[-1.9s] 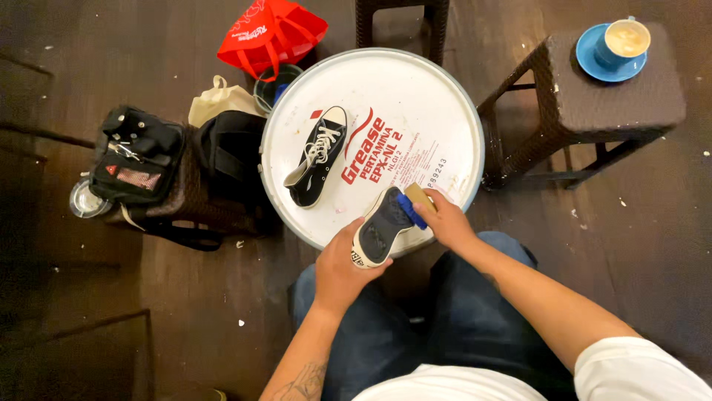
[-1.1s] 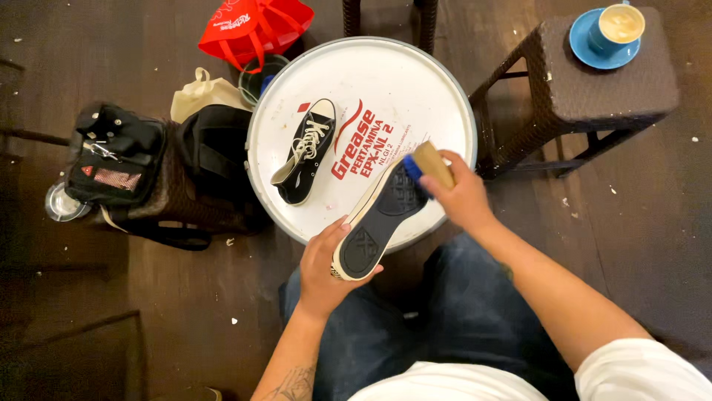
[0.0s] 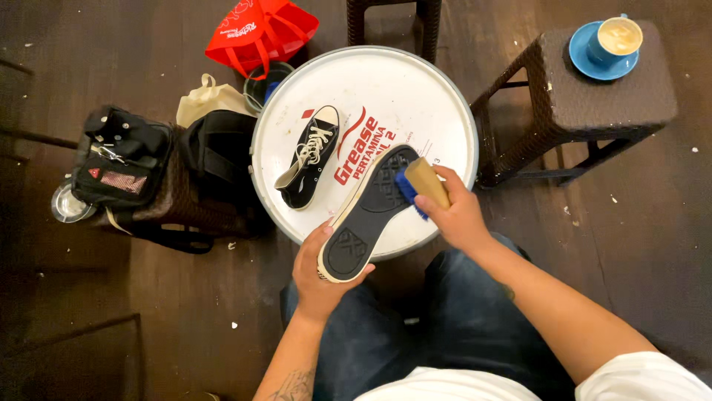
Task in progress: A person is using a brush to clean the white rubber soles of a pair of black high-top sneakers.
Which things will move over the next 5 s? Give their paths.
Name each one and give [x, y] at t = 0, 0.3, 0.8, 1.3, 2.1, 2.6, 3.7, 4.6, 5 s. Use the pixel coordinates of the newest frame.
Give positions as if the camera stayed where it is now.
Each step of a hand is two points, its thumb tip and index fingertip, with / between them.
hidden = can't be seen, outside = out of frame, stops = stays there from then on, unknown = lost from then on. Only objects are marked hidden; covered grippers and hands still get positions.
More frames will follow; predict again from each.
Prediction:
black high-top sneaker: [366, 214] [383, 221] [381, 226] [378, 224] [368, 216] [367, 221] [368, 228] [365, 231] [373, 230]
wooden brush with blue bristles: [423, 185] [442, 171] [427, 178] [424, 179] [384, 223] [387, 222] [391, 213] [382, 220] [400, 206]
left hand: [373, 265]/[331, 229] [382, 270]/[343, 232] [383, 272]/[351, 232] [380, 272]/[345, 232] [378, 255]/[337, 217] [377, 255]/[341, 219] [379, 261]/[346, 220] stops
right hand: [420, 195]/[434, 170] [435, 177]/[449, 160] [430, 179]/[434, 164] [428, 179]/[425, 167] [389, 225]/[390, 202] [389, 231]/[386, 212] [392, 221]/[394, 209] [389, 223]/[390, 210] [398, 215]/[403, 200]

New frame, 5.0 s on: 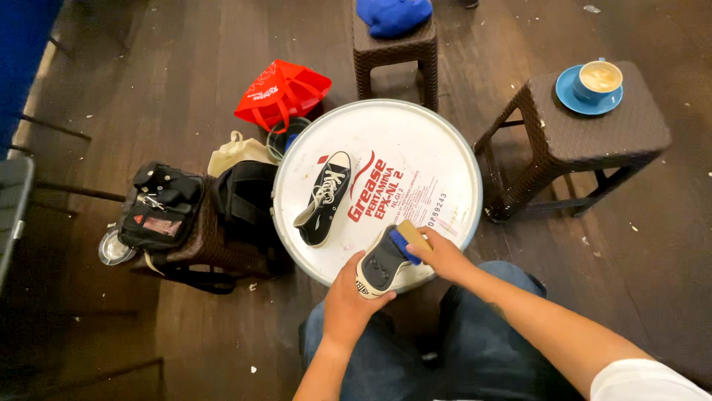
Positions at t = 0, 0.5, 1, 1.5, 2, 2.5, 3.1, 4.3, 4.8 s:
black high-top sneaker: [384, 261] [387, 260] [380, 278] outside outside outside outside outside outside
wooden brush with blue bristles: [409, 239] [417, 237] [439, 218] [450, 288] [440, 381] [470, 338] [438, 297] [428, 322] [450, 288]
left hand: [391, 295]/[362, 254] [390, 296]/[369, 256] [372, 329]/[337, 286] outside outside outside outside outside outside
right hand: [408, 248]/[412, 234] [415, 245]/[422, 236] [435, 234]/[444, 215] [451, 313]/[458, 266] outside/[455, 338] [479, 391]/[466, 307] [445, 326]/[443, 283] [421, 373]/[435, 300] [447, 323]/[465, 264]

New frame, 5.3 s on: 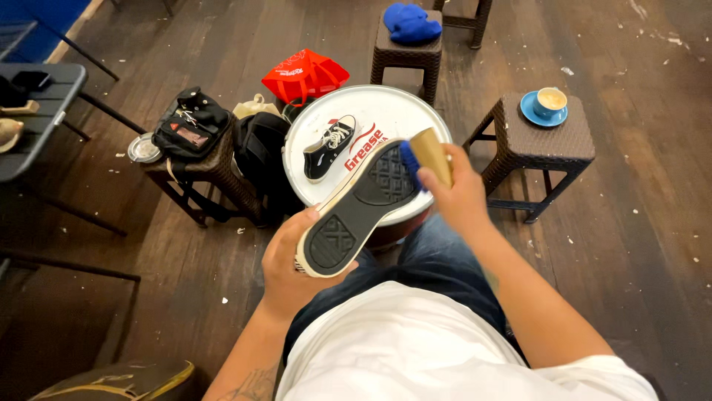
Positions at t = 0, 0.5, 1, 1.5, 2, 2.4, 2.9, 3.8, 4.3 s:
black high-top sneaker: [356, 208] [351, 210] [339, 199] [341, 195] [343, 188] [337, 187] [348, 188] [346, 183] [371, 193]
wooden brush with blue bristles: [426, 159] [410, 171] [406, 176] [380, 173] [374, 190] [391, 176] [405, 164] [392, 183] [358, 247]
left hand: [353, 256]/[311, 211] [355, 258]/[315, 212] [341, 237]/[294, 197] [334, 209]/[298, 193] [339, 228]/[289, 194] [319, 213]/[280, 191] [318, 210]/[294, 195] [342, 233]/[288, 193] [362, 243]/[333, 205]
right hand: [416, 176]/[434, 155] [406, 185]/[417, 167] [401, 188]/[413, 166] [366, 193]/[390, 167] [372, 210]/[389, 178] [393, 193]/[403, 162] [394, 191]/[409, 152] [376, 206]/[407, 162] [349, 258]/[363, 206]

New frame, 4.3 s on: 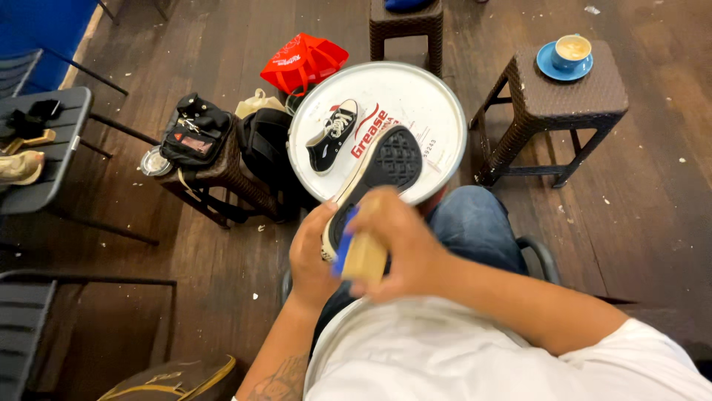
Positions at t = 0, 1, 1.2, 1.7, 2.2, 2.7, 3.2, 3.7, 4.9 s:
black high-top sneaker: [369, 187] [362, 214] [367, 221] [368, 226] [374, 239] [366, 215] [352, 195] [351, 182] [374, 217]
wooden brush with blue bristles: [359, 250] [384, 216] [432, 138] [426, 151] [429, 155] [447, 138] [455, 149] [404, 181] [442, 149]
left hand: [367, 241]/[330, 206] [365, 266]/[330, 227] [364, 276]/[331, 236] [339, 263]/[348, 260] [342, 271]/[354, 271] [361, 282]/[310, 255] [337, 256]/[282, 216] [325, 230]/[289, 207] [346, 266]/[346, 258]
right hand: [351, 262]/[361, 205] [372, 246]/[379, 190] [412, 152]/[431, 127] [419, 158]/[416, 134] [420, 164]/[414, 131] [435, 158]/[439, 128] [447, 158]/[459, 128] [386, 207]/[412, 157] [441, 157]/[437, 121]

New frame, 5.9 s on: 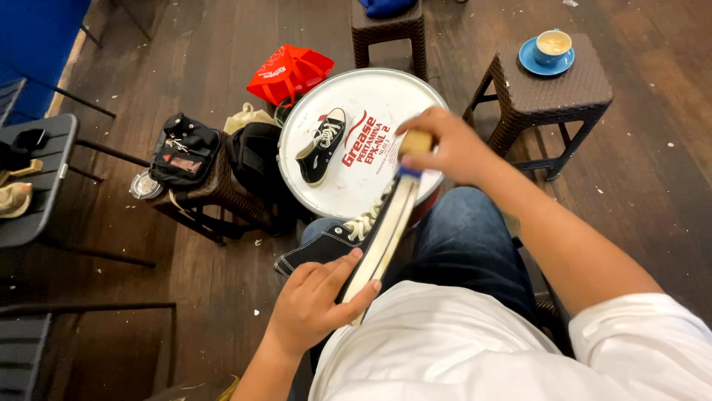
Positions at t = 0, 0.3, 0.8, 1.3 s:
wooden brush with blue bristles: [415, 150] [419, 151] [419, 163] [400, 204]
left hand: [362, 274]/[375, 283] [370, 276]/[383, 284] [357, 272]/[374, 276] [360, 279]/[377, 266]
right hand: [401, 168]/[395, 139] [406, 163]/[396, 149] [411, 170]/[410, 152] [387, 225]/[387, 179]

